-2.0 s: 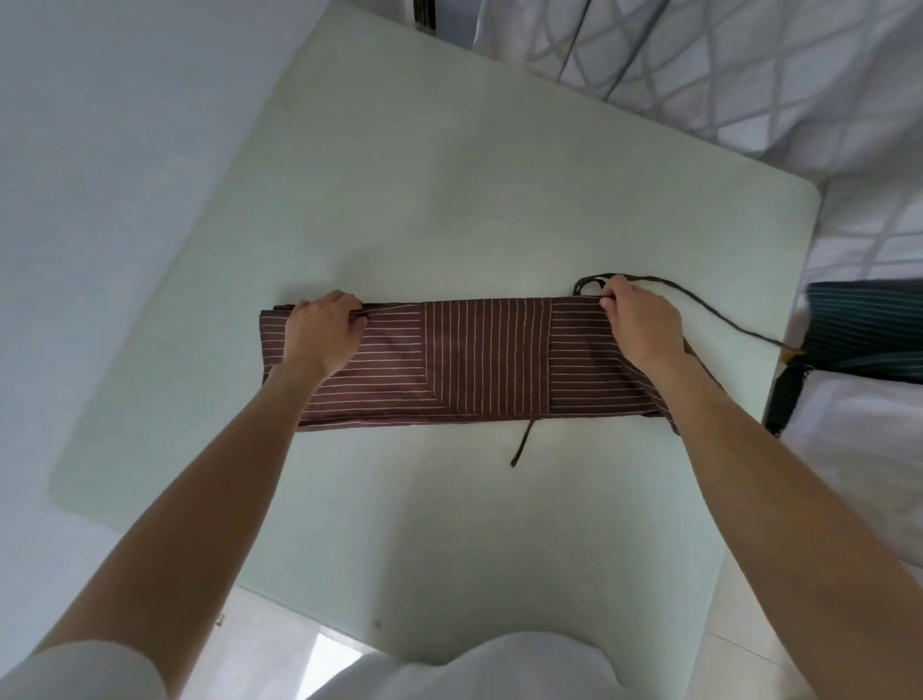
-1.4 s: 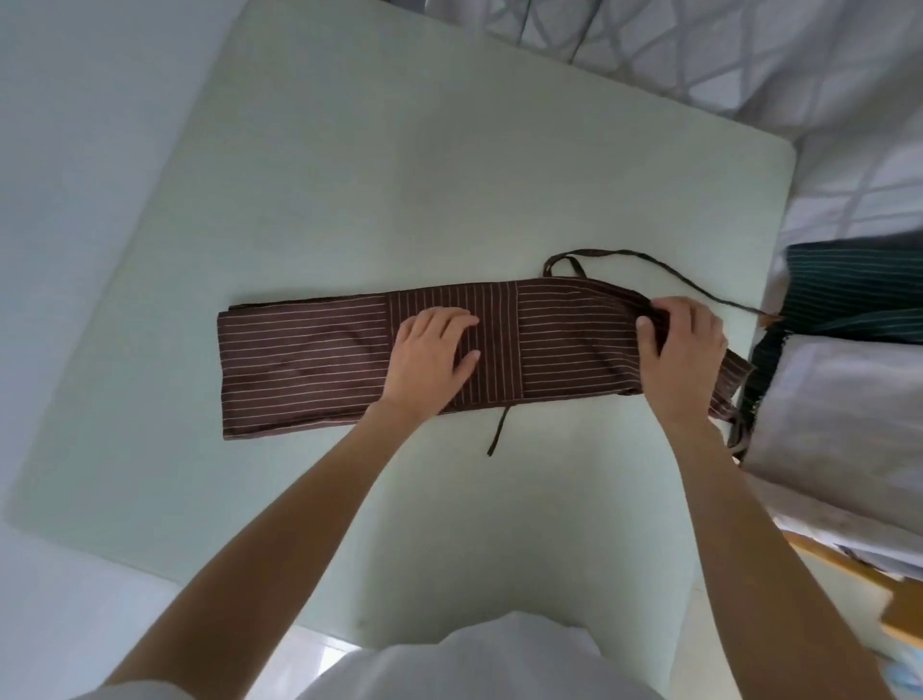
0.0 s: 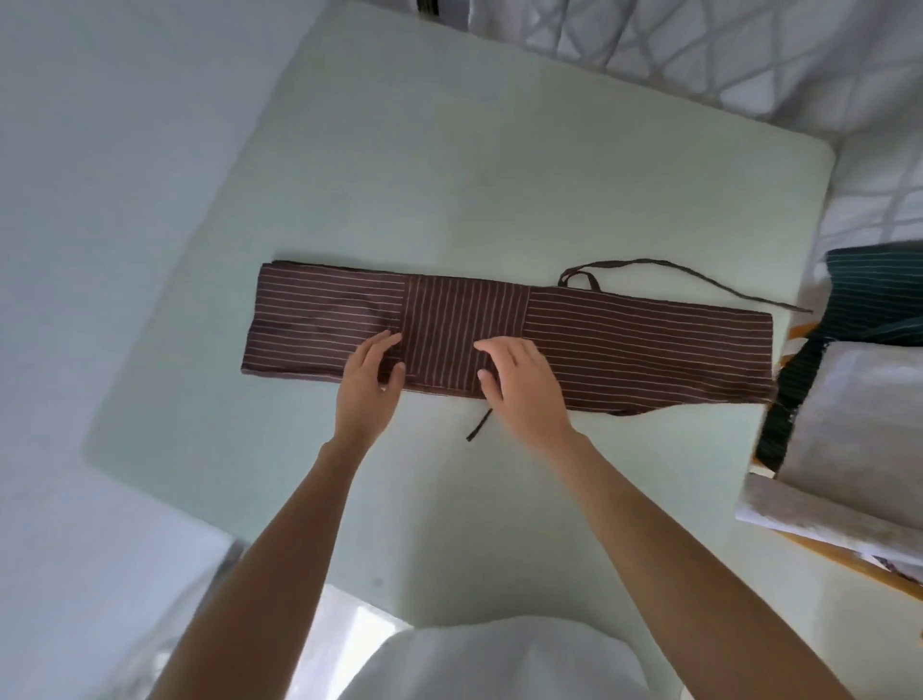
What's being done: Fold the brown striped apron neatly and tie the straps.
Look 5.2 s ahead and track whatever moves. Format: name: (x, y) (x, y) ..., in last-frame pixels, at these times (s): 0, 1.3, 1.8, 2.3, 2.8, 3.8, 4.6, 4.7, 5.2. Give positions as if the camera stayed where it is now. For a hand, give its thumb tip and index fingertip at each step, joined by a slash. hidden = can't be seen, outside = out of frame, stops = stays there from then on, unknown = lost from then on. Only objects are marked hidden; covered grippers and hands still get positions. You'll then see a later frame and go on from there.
brown striped apron: (505, 335) (584, 334) (598, 361) (618, 361) (622, 367) (609, 384) (656, 383) stops
left hand: (398, 362)/(395, 334) (653, 386)/(645, 340) (520, 418)/(481, 355) (508, 418)/(533, 378) (524, 433)/(548, 391) (517, 518)/(536, 478) (672, 328)/(682, 326) (684, 311)/(694, 312) (664, 395)/(688, 354)
right hand: (486, 368)/(480, 347) (704, 411)/(711, 386) (668, 381)/(696, 374) (739, 369)/(760, 354) (770, 363)/(778, 355) (670, 457)/(658, 425) (686, 455)/(690, 465) (694, 449)/(695, 462) (702, 446)/(714, 440)

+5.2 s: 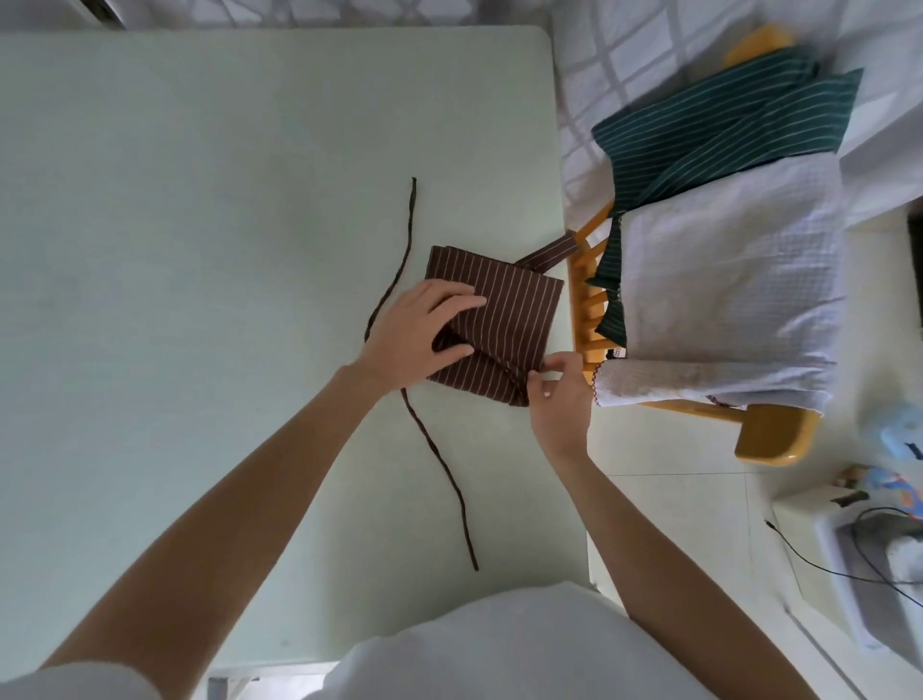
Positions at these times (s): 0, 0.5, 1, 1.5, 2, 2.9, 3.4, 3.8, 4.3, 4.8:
brown striped apron: (496, 323) (486, 325) (493, 293) (478, 335) (462, 373) (493, 418) (497, 398) (580, 335) (514, 448) (533, 407)
left hand: (472, 344)/(478, 296) (434, 392)/(444, 309) (451, 267)/(426, 267) (433, 339)/(420, 315) (467, 408)/(439, 341) (473, 445)/(470, 418) (486, 425)/(476, 387) (470, 451)/(471, 443) (454, 432)/(475, 433) (481, 464)/(477, 417)
right hand: (535, 371)/(543, 361) (514, 409)/(511, 357) (555, 286)/(557, 303) (526, 366)/(522, 331) (483, 392)/(488, 365) (507, 434)/(512, 394) (499, 424)/(510, 387) (565, 355)/(592, 339) (524, 501)/(515, 408) (556, 489)/(537, 380)

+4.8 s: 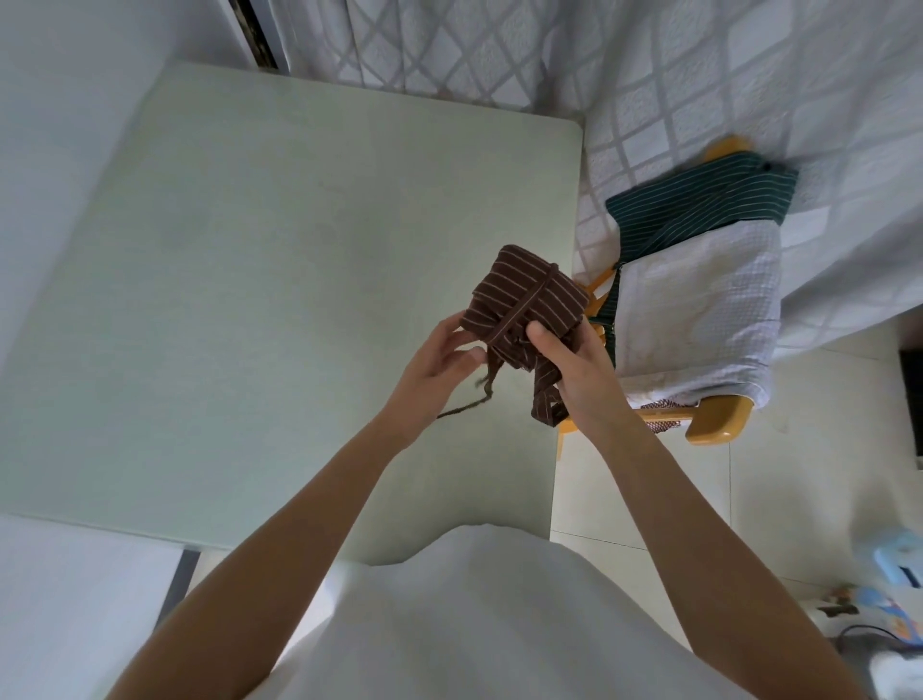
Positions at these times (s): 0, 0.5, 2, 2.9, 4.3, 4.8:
brown striped apron: (524, 303) (480, 410) (468, 304) (452, 315) (436, 327) (432, 332)
left hand: (479, 351)/(482, 323) (465, 366)/(450, 365) (429, 351)/(429, 350) (416, 331)/(427, 323) (408, 337)/(408, 333) (398, 364)/(401, 362)
right hand: (529, 324)/(530, 290) (490, 422)/(487, 380) (442, 323)/(432, 321) (439, 329)/(433, 330) (425, 335)/(421, 329) (445, 324)/(435, 317)

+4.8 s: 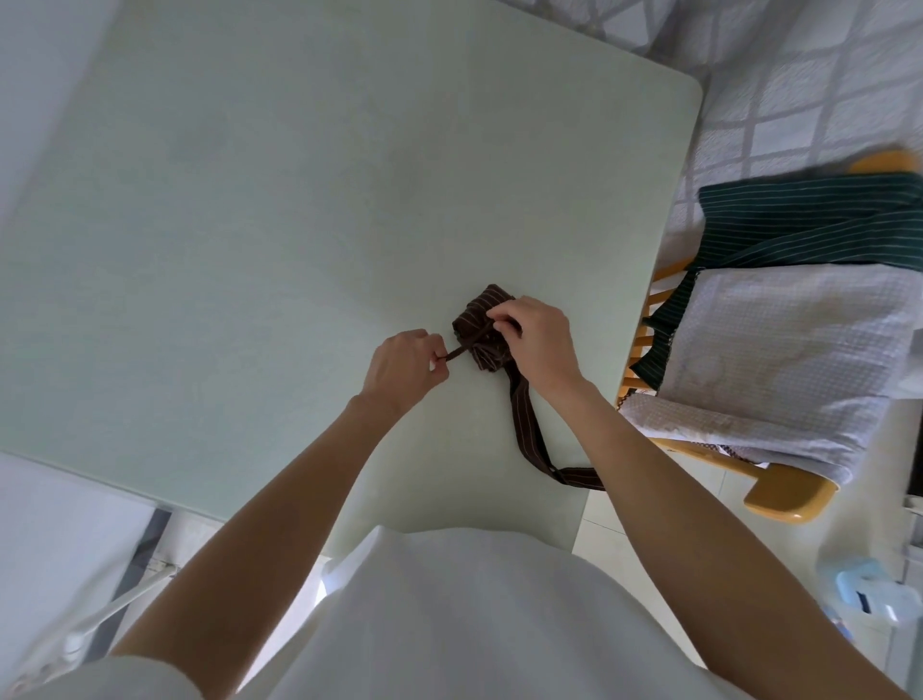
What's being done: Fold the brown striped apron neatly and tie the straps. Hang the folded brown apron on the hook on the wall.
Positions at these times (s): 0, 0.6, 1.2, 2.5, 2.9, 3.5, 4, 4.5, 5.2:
brown striped apron: (485, 329) (491, 327) (499, 354) hidden hidden hidden hidden hidden hidden
left hand: (438, 358)/(441, 353) (435, 338)/(439, 318) (524, 444)/(518, 432) unknown
right hand: (501, 323)/(490, 312) (543, 357)/(554, 337) (595, 500)/(597, 486) unknown

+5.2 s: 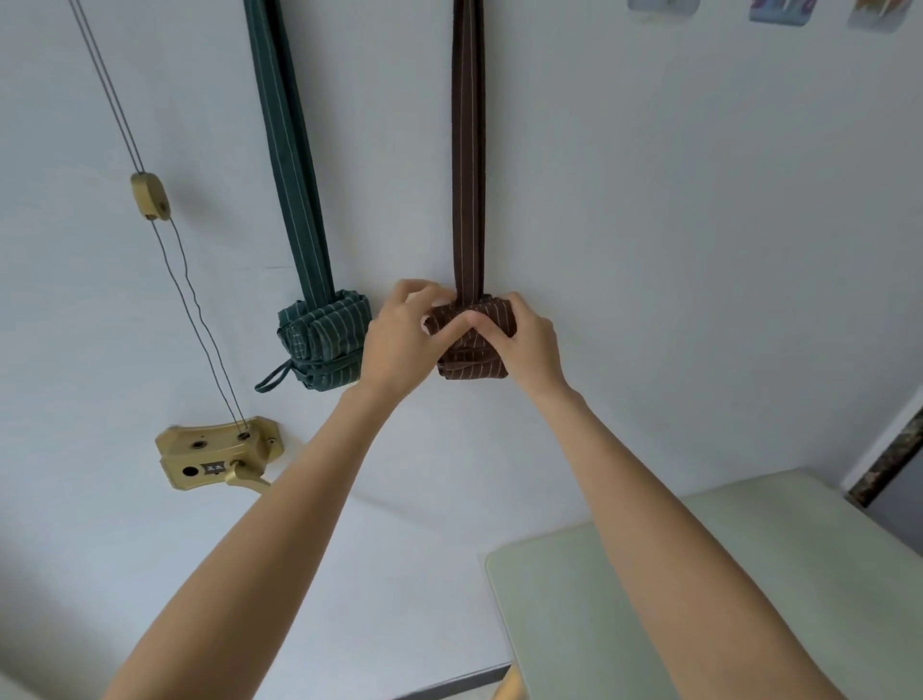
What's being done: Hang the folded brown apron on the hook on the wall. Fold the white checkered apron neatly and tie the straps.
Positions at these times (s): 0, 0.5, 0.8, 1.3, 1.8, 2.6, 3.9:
brown striped apron: (473, 343) (477, 329) (458, 314) hidden hidden hidden hidden
left hand: (469, 310)/(455, 295) (462, 316)/(455, 292) (494, 352)/(500, 339) outside unknown
right hand: (470, 311)/(489, 319) (482, 350)/(506, 313) (566, 384)/(571, 365) outside unknown

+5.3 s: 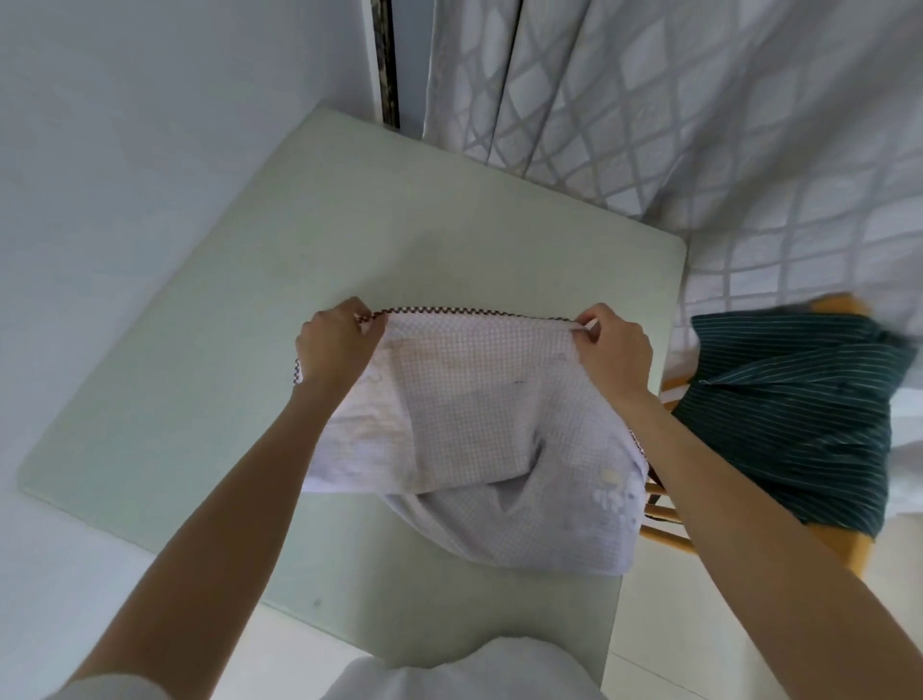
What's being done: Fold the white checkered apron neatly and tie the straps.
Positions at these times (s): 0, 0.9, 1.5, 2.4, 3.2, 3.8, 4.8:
white checkered apron: (483, 433) (479, 352) (460, 321) (442, 348) (446, 351) (440, 400) (440, 424)
left hand: (381, 310)/(367, 315) (450, 297)/(422, 247) (416, 267)/(410, 259) (371, 419)/(364, 407) (336, 463)/(331, 449) (319, 551)/(313, 540) (366, 609)/(374, 567)
right hand: (581, 324)/(578, 323) (501, 308)/(528, 270) (483, 287)/(489, 276) (509, 399)/(508, 387) (535, 442)/(535, 436) (530, 529)/(528, 508) (585, 556)/(583, 548)

